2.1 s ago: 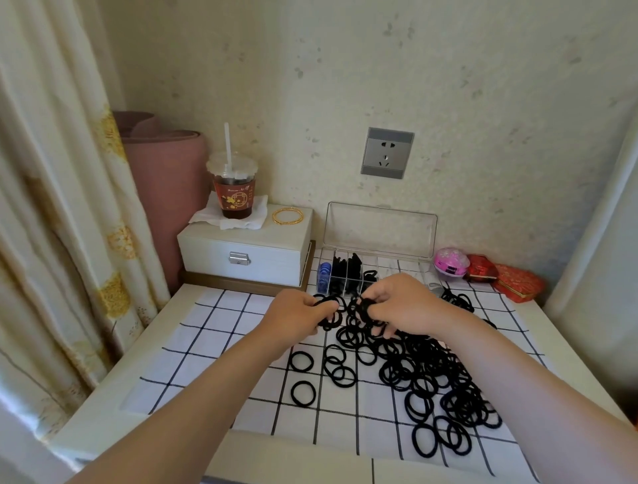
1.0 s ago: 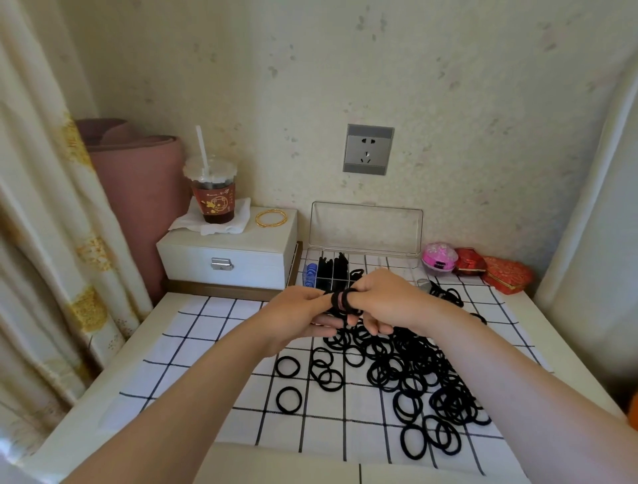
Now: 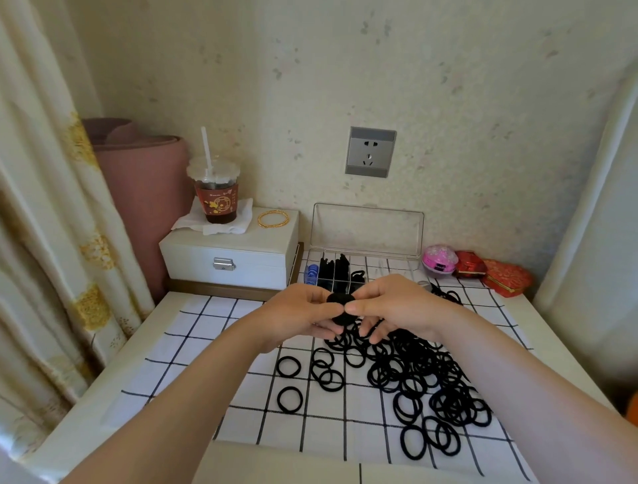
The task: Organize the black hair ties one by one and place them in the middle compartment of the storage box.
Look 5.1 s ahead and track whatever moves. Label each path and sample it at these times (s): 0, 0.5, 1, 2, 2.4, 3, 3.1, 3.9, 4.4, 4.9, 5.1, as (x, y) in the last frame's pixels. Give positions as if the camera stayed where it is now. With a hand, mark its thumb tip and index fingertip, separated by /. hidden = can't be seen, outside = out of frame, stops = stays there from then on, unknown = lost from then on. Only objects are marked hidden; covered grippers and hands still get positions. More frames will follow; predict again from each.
bunch of black hair ties: (341, 307) (338, 303) (336, 303) (359, 299) (359, 295) (364, 251) (360, 252) (357, 263) (354, 269) (356, 272) (353, 278)
left hand: (342, 308)/(345, 309) (337, 300)/(340, 295) (333, 296)/(336, 291) (356, 301)/(365, 292) (356, 290)/(351, 283) (334, 257)/(343, 246) (337, 259)/(344, 244) (350, 266)/(352, 248) (350, 270)/(353, 257) (350, 271)/(349, 253) (349, 271)/(349, 254)
right hand: (345, 311)/(344, 307) (369, 345)/(356, 324) (360, 313)/(361, 318) (359, 292)/(366, 287) (359, 291)/(353, 294) (357, 248)/(363, 252) (353, 248)/(361, 255) (362, 264)/(360, 253) (360, 274)/(372, 282) (365, 269)/(362, 281) (355, 274)/(366, 289)

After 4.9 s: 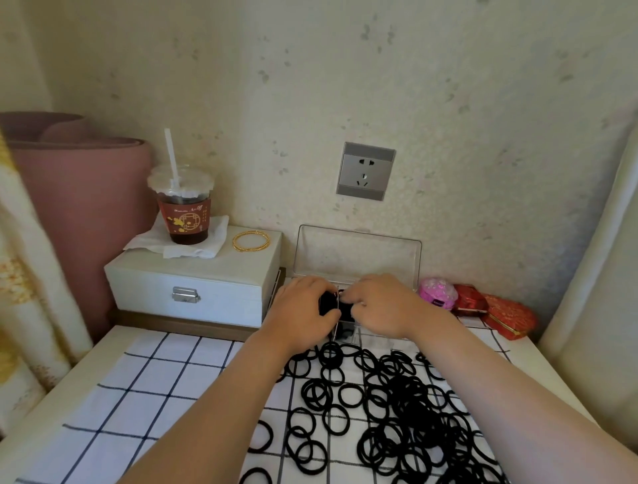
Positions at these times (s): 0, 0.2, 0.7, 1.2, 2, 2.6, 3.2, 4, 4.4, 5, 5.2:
bunch of black hair ties: hidden hidden hidden hidden (402, 392) (381, 358) (385, 364) (359, 359) (349, 348) (388, 355) (384, 360)
left hand: (338, 307)/(338, 285) (337, 308)/(338, 286) (338, 324)/(342, 292) (398, 463)/(395, 442) (364, 400)/(352, 402) (361, 349)/(368, 339) (375, 357)/(380, 342) (355, 351)/(355, 336) (347, 342)/(344, 326) (384, 350)/(382, 334) (373, 362)/(377, 338)
right hand: (356, 307)/(352, 319) (344, 312)/(356, 328) (380, 290)/(351, 288) (427, 408)/(396, 404) (402, 405)/(421, 413) (380, 357)/(368, 360) (379, 361)/(379, 361) (398, 394)/(388, 375) (391, 355)/(382, 352) (385, 347)/(381, 352) (378, 354)/(378, 354)

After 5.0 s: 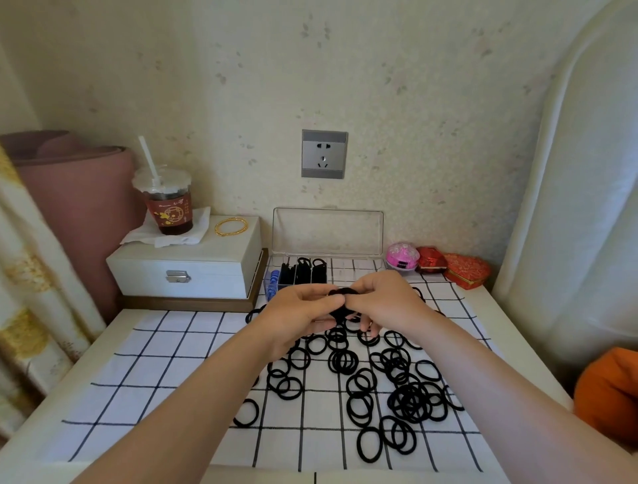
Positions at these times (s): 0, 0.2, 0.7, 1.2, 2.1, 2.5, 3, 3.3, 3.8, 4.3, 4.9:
bunch of black hair ties: (343, 303) (340, 308) (341, 303) (344, 269) (336, 285) stops
left hand: (341, 300)/(341, 290) (334, 311)/(338, 293) (334, 298)/(332, 289) (303, 266)/(315, 256) (329, 288)/(332, 264) (325, 282)/(329, 260) (321, 285)/(325, 263) (338, 315)/(342, 297) (374, 437)/(361, 335) (334, 375)/(334, 315) (366, 397)/(353, 372)
right hand: (342, 299)/(341, 303) (337, 304)/(338, 305) (338, 298)/(333, 301) (340, 267)/(343, 269) (345, 275)/(340, 270) (338, 294)/(342, 302) (346, 287)/(333, 289) (362, 306)/(345, 296) (370, 387)/(366, 343) (343, 337)/(331, 326) (369, 365)/(367, 371)

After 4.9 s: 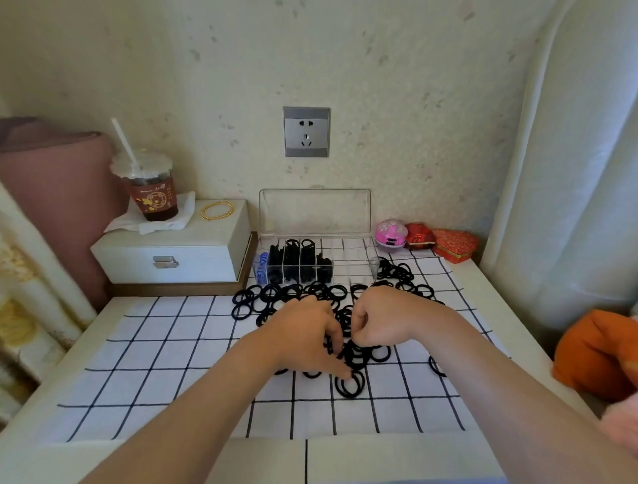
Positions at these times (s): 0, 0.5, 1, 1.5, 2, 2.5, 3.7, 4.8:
bunch of black hair ties: hidden (329, 312) (323, 299) (327, 294) (309, 292) (309, 294) (324, 291) (287, 277)
left hand: (354, 368)/(341, 346) (329, 314)/(328, 316) (321, 295)/(320, 298) (334, 280)/(333, 291) (302, 280)/(302, 291) (306, 287)/(305, 298) (319, 276)/(331, 285) (283, 275)/(288, 267)
right hand: (357, 339)/(355, 344) (349, 347)/(364, 342) (333, 292)/(326, 292) (325, 280)/(321, 280) (330, 308)/(351, 312) (341, 318)/(347, 324) (320, 287)/(331, 299) (310, 320)/(327, 320)

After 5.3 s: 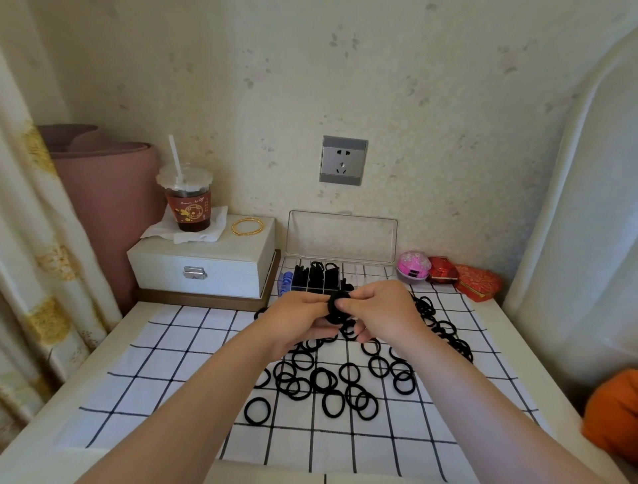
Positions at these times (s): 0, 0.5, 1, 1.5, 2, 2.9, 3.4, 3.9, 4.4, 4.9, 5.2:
bunch of black hair ties: (339, 307) (339, 306) (325, 312) (314, 313) (319, 321) (340, 312) (343, 304) (348, 260) (344, 279) (345, 278) (344, 283)
left hand: (339, 305)/(347, 302) (332, 304)/(341, 300) (323, 309)/(325, 300) (313, 309)/(314, 298) (318, 317)/(320, 303) (339, 310)/(349, 299) (340, 298)/(336, 293) (326, 261)/(333, 249) (335, 274)/(339, 252) (345, 281)/(340, 256) (333, 283)/(337, 264)
right hand: (337, 302)/(341, 301) (351, 289)/(346, 289) (354, 328)/(346, 327) (327, 352)/(325, 351) (323, 366)/(326, 372) (337, 303)/(339, 301) (340, 304)/(337, 304) (348, 257)/(349, 260) (348, 277)/(353, 281) (356, 277)/(347, 282) (348, 282)/(348, 290)

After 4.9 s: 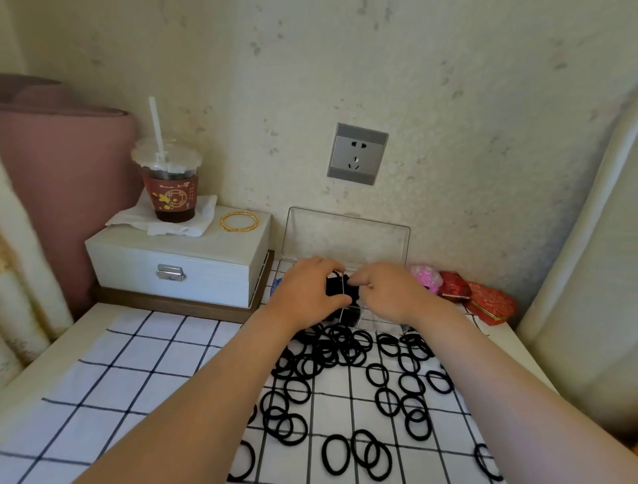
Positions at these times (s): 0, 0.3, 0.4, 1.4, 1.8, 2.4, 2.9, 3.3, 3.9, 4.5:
bunch of black hair ties: hidden hidden hidden hidden (276, 365) (307, 359) (290, 334) (276, 343) (290, 340) (311, 323)
small bunch of black hair ties: hidden hidden hidden hidden (243, 359) (251, 341) (242, 350) (236, 313) (239, 320) (299, 324)
left hand: (351, 294)/(346, 265) (338, 296)/(342, 273) (327, 293)/(336, 271) (241, 432)/(249, 421) (241, 352)/(244, 355) (243, 331)/(261, 314) (240, 347)/(248, 334) (230, 310)/(233, 308) (234, 312)/(249, 310) (310, 320)/(320, 319)
right hand: (364, 291)/(351, 294) (354, 296)/(352, 304) (360, 289)/(350, 286) (283, 374)/(279, 348) (279, 373)/(283, 371) (304, 351)/(306, 358) (294, 329)/(305, 343) (280, 340)/(287, 352) (289, 341)/(304, 349) (309, 318)/(303, 327)

